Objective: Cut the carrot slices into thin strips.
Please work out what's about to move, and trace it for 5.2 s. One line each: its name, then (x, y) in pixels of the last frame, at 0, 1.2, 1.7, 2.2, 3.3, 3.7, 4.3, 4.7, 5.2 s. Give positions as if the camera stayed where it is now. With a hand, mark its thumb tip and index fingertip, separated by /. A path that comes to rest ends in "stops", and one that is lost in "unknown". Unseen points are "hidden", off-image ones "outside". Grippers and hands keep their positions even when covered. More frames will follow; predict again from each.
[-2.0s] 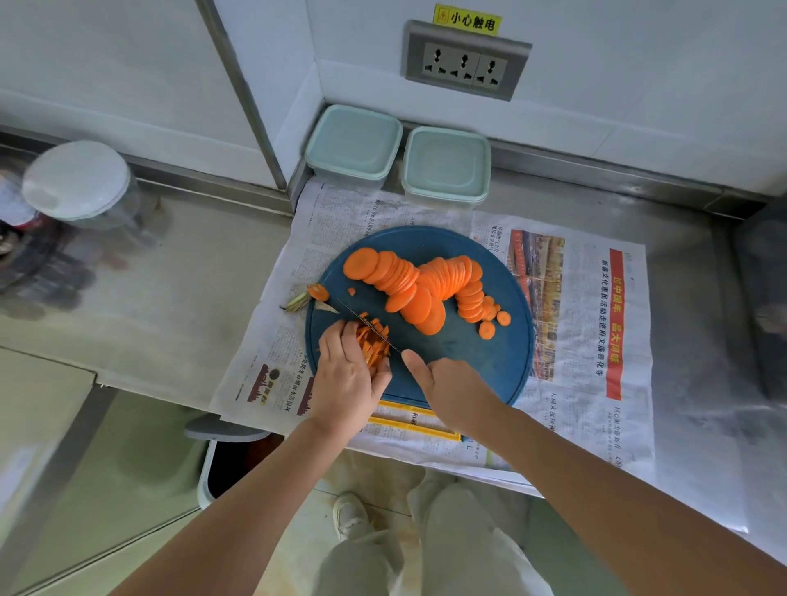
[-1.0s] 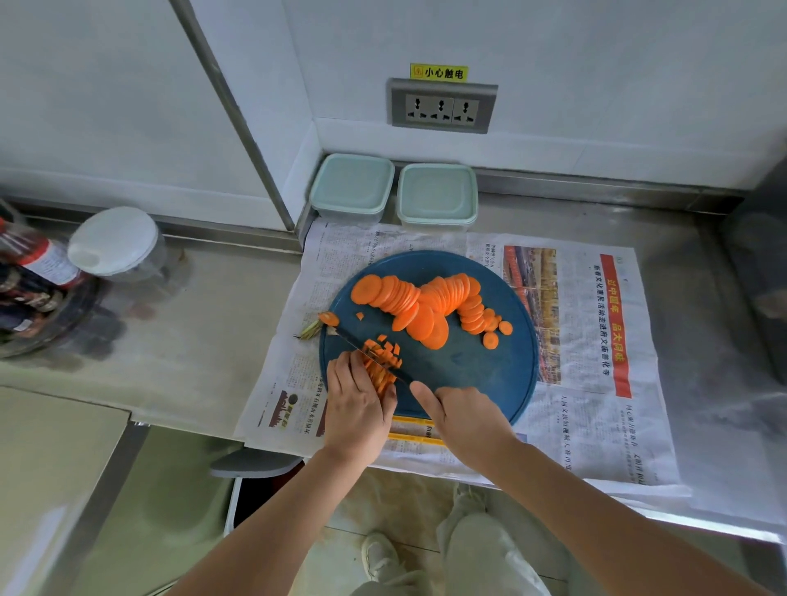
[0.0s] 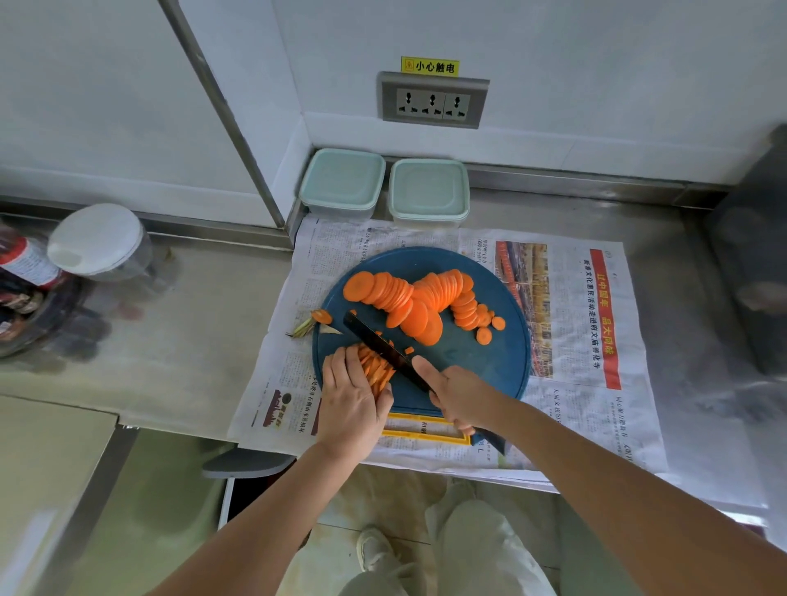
black kitchen knife: (393, 355) (382, 360) (377, 359) (392, 376) (390, 385) (386, 390) (383, 374) (379, 370) (383, 368)
carrot top scrap: (322, 317) (322, 317) (322, 317) (322, 317) (322, 317) (322, 317) (322, 317) (322, 317) (306, 307)
left hand: (385, 383)/(353, 356) (377, 377)/(347, 361) (378, 382)/(348, 360) (370, 376)/(346, 360) (369, 379)/(345, 359) (367, 380)/(343, 361) (368, 378)/(345, 365) (373, 379)/(350, 364) (317, 310)/(313, 305)
right hand: (416, 359)/(435, 400) (412, 371)/(439, 410) (430, 391)/(422, 344) (416, 397)/(451, 437) (419, 403)/(440, 447) (408, 407)/(432, 453) (445, 427)/(431, 363) (436, 406)/(428, 353) (415, 387)/(433, 413)

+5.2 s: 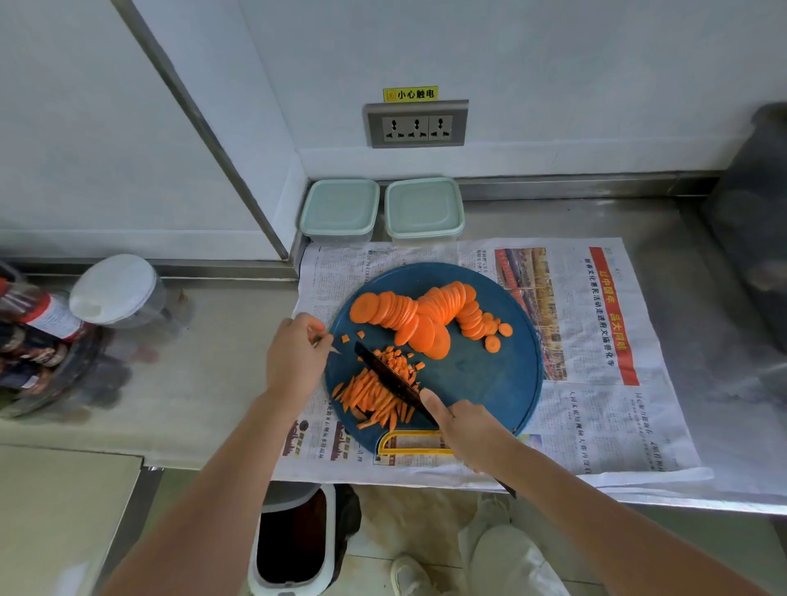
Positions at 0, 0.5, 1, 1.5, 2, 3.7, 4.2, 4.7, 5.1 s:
black kitchen knife: (396, 385) (399, 382) (430, 365) (422, 401) (390, 401) (387, 390) (383, 392) (377, 385) (381, 381)
pile of carrot strips and cubes: (378, 393) (378, 393) (388, 383) (385, 387) (388, 381) (390, 379) (391, 378) (388, 381) (383, 385)
carrot top scrap: (315, 332) (307, 315) (319, 316) stops
left hand: (326, 334)/(322, 330) (316, 309)/(315, 310) (378, 382)/(331, 352) (403, 410)/(337, 382) (375, 406)/(345, 392) (372, 403)/(351, 391) (371, 404)/(353, 391) (345, 383)/(341, 368) (346, 375)/(344, 372)
right hand: (429, 401)/(450, 426) (451, 411)/(454, 369) (451, 374)/(485, 422) (461, 428)/(492, 474) (445, 424)/(443, 385) (453, 431)/(437, 370) (448, 432)/(423, 371) (417, 403)/(428, 400) (430, 414)/(434, 376)

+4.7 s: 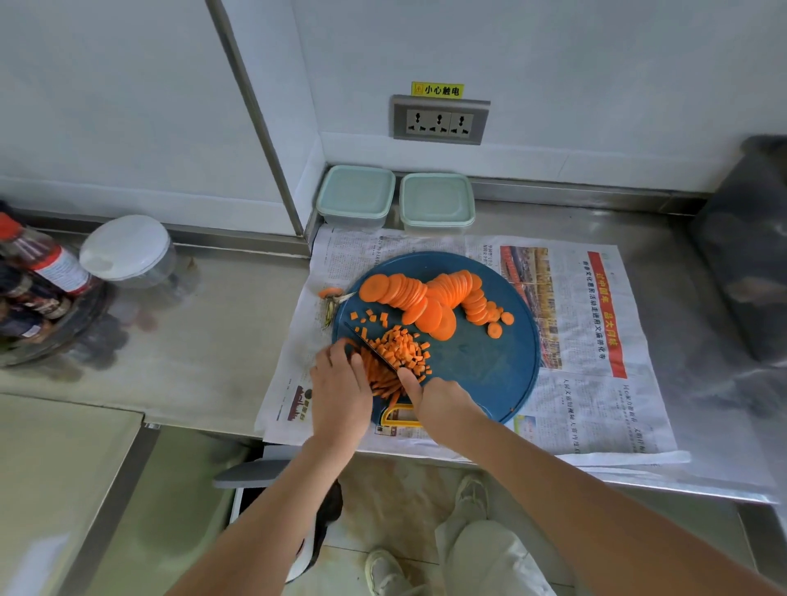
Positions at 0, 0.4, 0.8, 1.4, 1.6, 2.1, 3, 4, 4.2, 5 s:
left hand: (355, 355)/(350, 342) (354, 349)/(352, 347) (358, 360)/(354, 352) (364, 366)/(354, 355) (358, 366)/(352, 354) (359, 370)/(355, 365) (394, 401)/(358, 399) (379, 399)/(365, 400) (382, 395)/(371, 398) (380, 393)/(370, 391)
right hand: (423, 380)/(430, 380) (434, 391)/(438, 357) (440, 393)/(446, 357) (413, 382)/(444, 416) (443, 403)/(431, 348) (420, 394)/(421, 377) (413, 368)/(449, 412) (432, 396)/(429, 356) (427, 394)/(422, 352) (434, 406)/(416, 352)

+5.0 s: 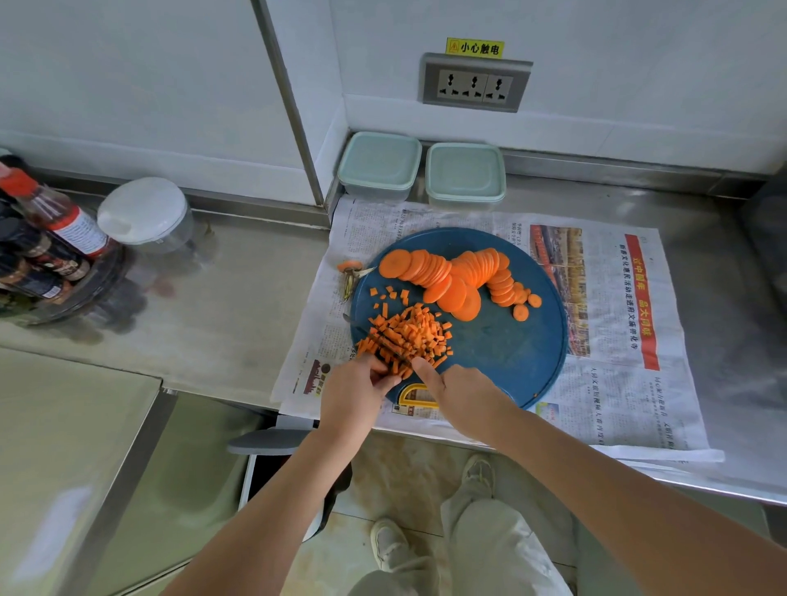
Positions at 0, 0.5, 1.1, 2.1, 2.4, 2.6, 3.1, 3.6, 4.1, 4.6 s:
black kitchen knife: (393, 345) (386, 349) (389, 344) (403, 342) (403, 341) (404, 340) (405, 340) (410, 330) (396, 340) (394, 346)
small carrot piece: hidden hidden (346, 340) (344, 335) (345, 330) (345, 327) (367, 337) hidden hidden hidden
left hand: (399, 372)/(388, 369) (399, 372)/(385, 370) (394, 375)/(385, 370) (349, 334)/(340, 330) (348, 334)/(343, 346) (352, 332)/(348, 344) (369, 339)/(371, 340) (406, 368)/(368, 330) (394, 369)/(363, 332) (387, 363)/(372, 344)
right hand: (454, 388)/(437, 332) (434, 382)/(438, 348) (427, 366)/(431, 341) (424, 350)/(447, 390) (425, 348)/(450, 389) (428, 348)/(451, 388) (429, 348)/(455, 388) (433, 341)/(451, 381) (442, 368)/(446, 329) (426, 377)/(438, 374)

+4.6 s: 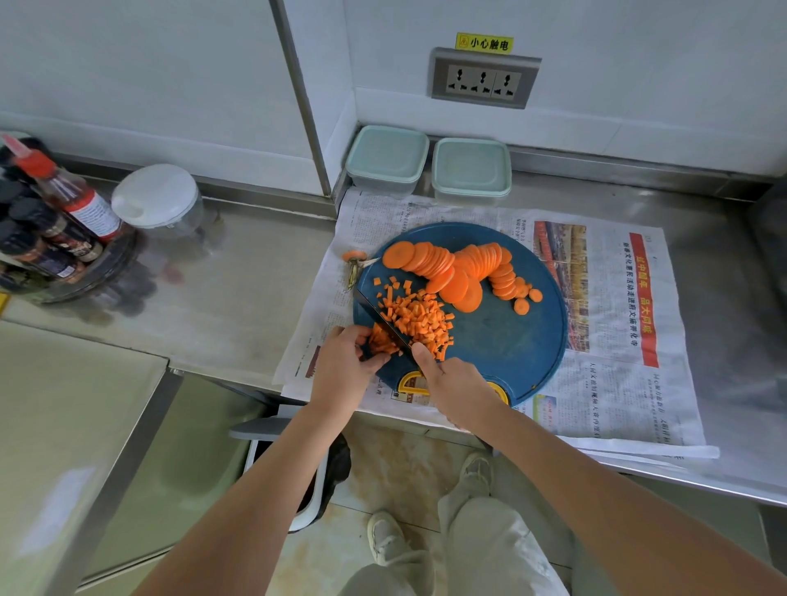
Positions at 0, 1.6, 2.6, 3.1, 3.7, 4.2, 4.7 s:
black kitchen knife: (395, 334) (389, 331) (379, 321) (382, 333) (370, 335) (409, 320) (427, 319)
left hand: (388, 350)/(373, 332) (387, 344)/(376, 340) (388, 346)/(383, 347) (382, 353)/(373, 351) (379, 347)/(377, 364) (375, 329)/(376, 332) (395, 282)/(368, 273)
right hand: (425, 365)/(438, 363) (434, 375)/(443, 325) (415, 356)/(420, 329) (403, 344)/(419, 390) (405, 369)/(414, 343) (425, 314)/(437, 369) (443, 308)/(450, 369)

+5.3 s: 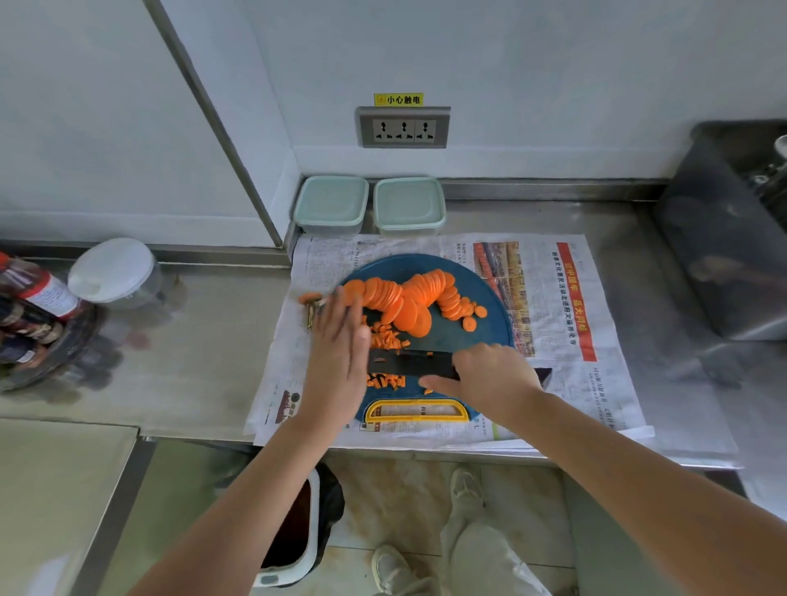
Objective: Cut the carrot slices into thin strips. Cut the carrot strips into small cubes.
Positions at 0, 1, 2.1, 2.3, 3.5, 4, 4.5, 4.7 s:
black kitchen knife: (422, 364) (471, 300) (454, 263) (447, 262) (461, 258) (524, 315) (483, 350) (476, 343)
pile of carrot strips and cubes: (385, 343) (365, 337) (377, 346) stops
small stack of carrot slices: (360, 292) (360, 292) (368, 288) (372, 288) (371, 270) (445, 349) (441, 370) (443, 367)
left hand: (362, 324)/(357, 286) (442, 390)/(407, 322) (392, 278)/(356, 289) (396, 284)/(369, 276) (397, 274)/(373, 261) (465, 362)/(447, 332) (461, 384)/(430, 350) (463, 381)/(429, 344)
right hand: (421, 376)/(472, 383) (485, 317)/(519, 324) (460, 278)/(493, 292) (455, 281)/(488, 293) (467, 274)/(500, 289) (517, 319)/(557, 341) (517, 351)/(558, 381) (502, 339)/(546, 365)

